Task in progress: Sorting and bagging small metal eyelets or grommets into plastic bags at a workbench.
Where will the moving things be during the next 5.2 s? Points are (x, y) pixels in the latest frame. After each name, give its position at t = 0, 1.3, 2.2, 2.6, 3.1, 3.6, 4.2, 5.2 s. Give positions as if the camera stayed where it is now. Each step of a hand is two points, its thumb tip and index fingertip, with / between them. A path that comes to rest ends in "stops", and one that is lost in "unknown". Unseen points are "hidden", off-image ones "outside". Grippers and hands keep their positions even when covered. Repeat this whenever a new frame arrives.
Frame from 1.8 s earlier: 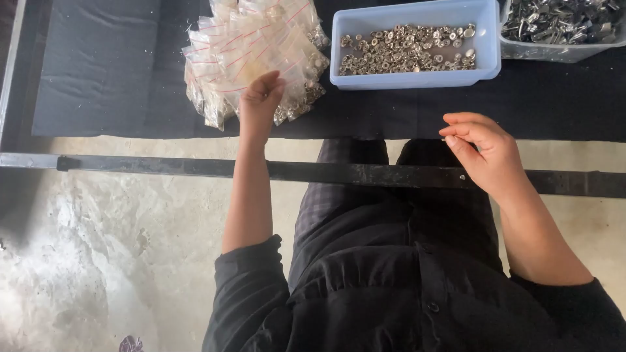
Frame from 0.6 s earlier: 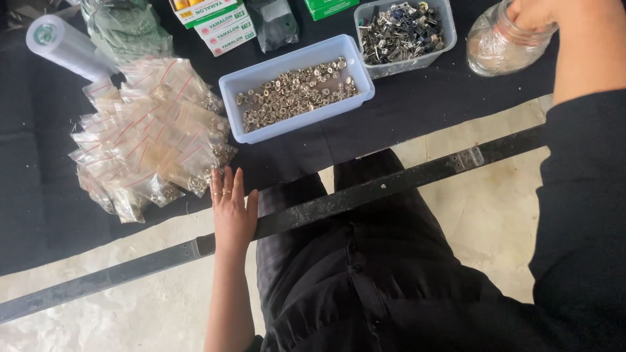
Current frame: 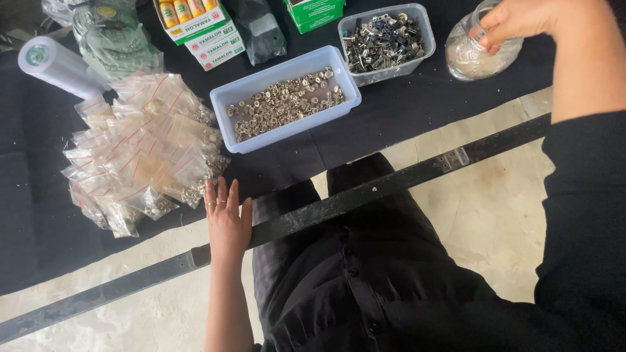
small clear zip bag: (479, 37) (312, 175) (314, 209) (319, 216) (317, 229) (314, 241) (279, 210) (246, 171)
left hand: (248, 200)/(235, 181) (284, 180)/(301, 157) (330, 209)/(324, 199) (334, 222)/(333, 206) (338, 244)/(339, 208) (324, 256)/(336, 235) (272, 205)/(286, 185) (240, 172)/(244, 148)
right hand: (481, 41)/(485, 48) (346, 159)/(346, 149) (321, 210)/(317, 208) (328, 217)/(319, 216) (336, 227)/(335, 240) (324, 252)/(336, 252) (263, 87)/(261, 87) (306, 111)/(298, 107)

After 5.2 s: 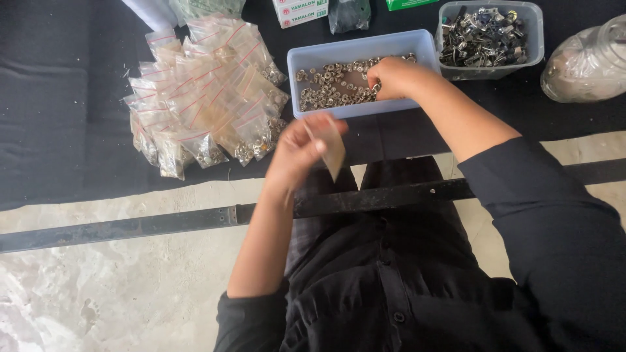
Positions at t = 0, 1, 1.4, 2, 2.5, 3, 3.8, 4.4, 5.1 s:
small clear zip bag: (328, 145) (345, 72) (345, 73) (349, 72) stops
handful of metal eyelets: (376, 88) (383, 67) (385, 60) (364, 60) (367, 56) (364, 56) (364, 53) (365, 50) (361, 53)
left hand: (325, 144)/(329, 120) (358, 83)/(345, 52) (357, 86)/(344, 51) (359, 83)/(352, 60) stops
right hand: (382, 96)/(372, 90) (380, 67)/(372, 54) (381, 64)/(376, 55) (363, 59)/(356, 54) (366, 54)/(360, 48) (362, 55)/(359, 49) (362, 55)/(355, 48) (360, 59)/(353, 52) (361, 60)/(349, 52)

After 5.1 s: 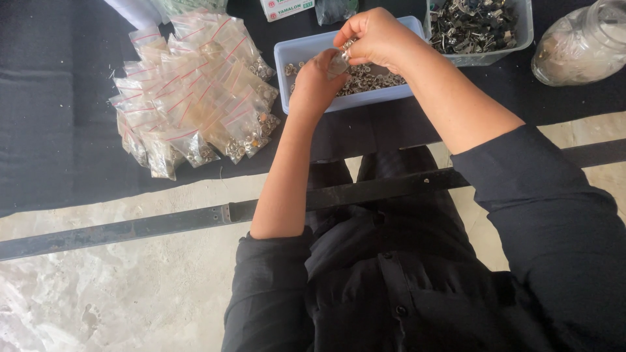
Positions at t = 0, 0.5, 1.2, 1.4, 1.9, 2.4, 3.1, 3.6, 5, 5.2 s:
handful of metal eyelets: hidden hidden hidden hidden hidden hidden (357, 66) (373, 65) (345, 48) (344, 50)
right hand: (348, 54)/(335, 46) (348, 51)/(337, 46) (350, 57)/(335, 50) (352, 58)/(334, 51) (349, 52)/(328, 50) (335, 29)/(325, 39) (353, 86)/(362, 79) (379, 75)/(368, 73) (343, 52)/(338, 46) (343, 52)/(338, 46)

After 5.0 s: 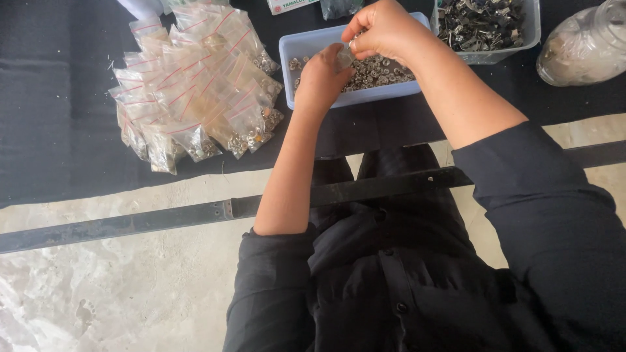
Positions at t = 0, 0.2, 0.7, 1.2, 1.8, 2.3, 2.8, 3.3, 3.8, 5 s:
small clear zip bag: (344, 58) (344, 59) (343, 59) (343, 59) (343, 59) (345, 58) (329, 59) (364, 108) (378, 137) (292, 91)
left hand: (351, 70)/(340, 45) (352, 71)/(340, 46) (351, 70)/(342, 47) (351, 71)/(341, 46) (351, 70)/(342, 48) (351, 70)/(340, 46) (319, 45)/(314, 26) (347, 73)/(349, 48) (385, 152)/(391, 138) (288, 79)/(294, 82)
right hand: (350, 47)/(345, 40) (350, 47)/(344, 40) (353, 51)/(343, 45) (350, 47)/(343, 42) (350, 47)/(340, 44) (357, 45)/(349, 42) (387, 62)/(380, 59) (364, 83)/(355, 80) (383, 116)/(387, 115) (413, 144)/(412, 136)

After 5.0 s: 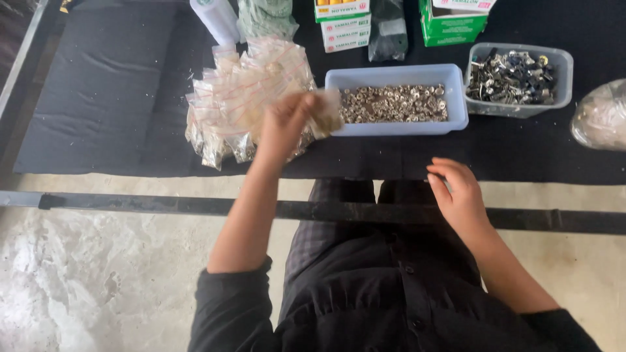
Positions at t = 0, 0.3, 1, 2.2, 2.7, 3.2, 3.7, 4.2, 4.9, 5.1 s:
small clear zip bag: (325, 110) (311, 48) (317, 50) stops
small clear zip bag: hidden hidden hidden hidden hidden outside (437, 167) (418, 186) (407, 200) (406, 204)
left hand: (324, 100)/(329, 104) (303, 39)/(310, 42) (306, 40)/(316, 33) (383, 203)/(377, 165) (381, 199)/(379, 168) (380, 198)/(379, 168) (429, 201)/(435, 164) (408, 194)/(407, 192) (405, 203)/(401, 199) (404, 206)/(406, 199)
right hand: (429, 175)/(429, 168) (436, 183)/(433, 174) (439, 183)/(434, 175) outside outside outside (469, 170)/(451, 177) (438, 186)/(435, 171) (414, 206)/(412, 201) (412, 213)/(406, 204)

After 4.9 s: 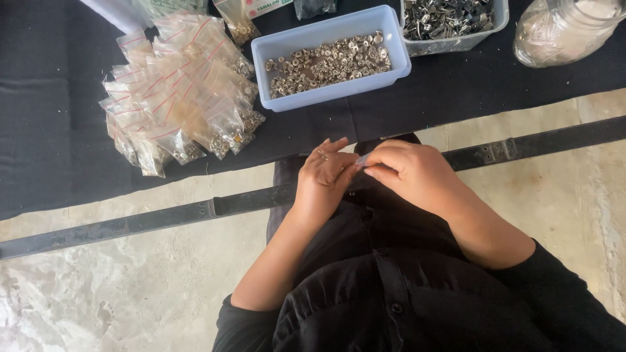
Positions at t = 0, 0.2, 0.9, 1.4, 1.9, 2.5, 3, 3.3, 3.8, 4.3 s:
small clear zip bag: (361, 161) (362, 166) (359, 191) (347, 182) (332, 176) (333, 176) (333, 175) (336, 178) stops
left hand: (361, 164)/(355, 161) (361, 168)/(361, 160) (362, 201)/(376, 178) (355, 204)/(369, 176) (327, 181)/(345, 160) stops
right hand: (369, 167)/(365, 161) (369, 173)/(362, 165) (361, 212)/(356, 206) (359, 187)/(351, 185) (327, 62)/(341, 86) (281, 63)/(287, 91) (268, 79)/(277, 100) (308, 43)/(313, 55) (352, 42)/(341, 42) (321, 86)/(315, 57)

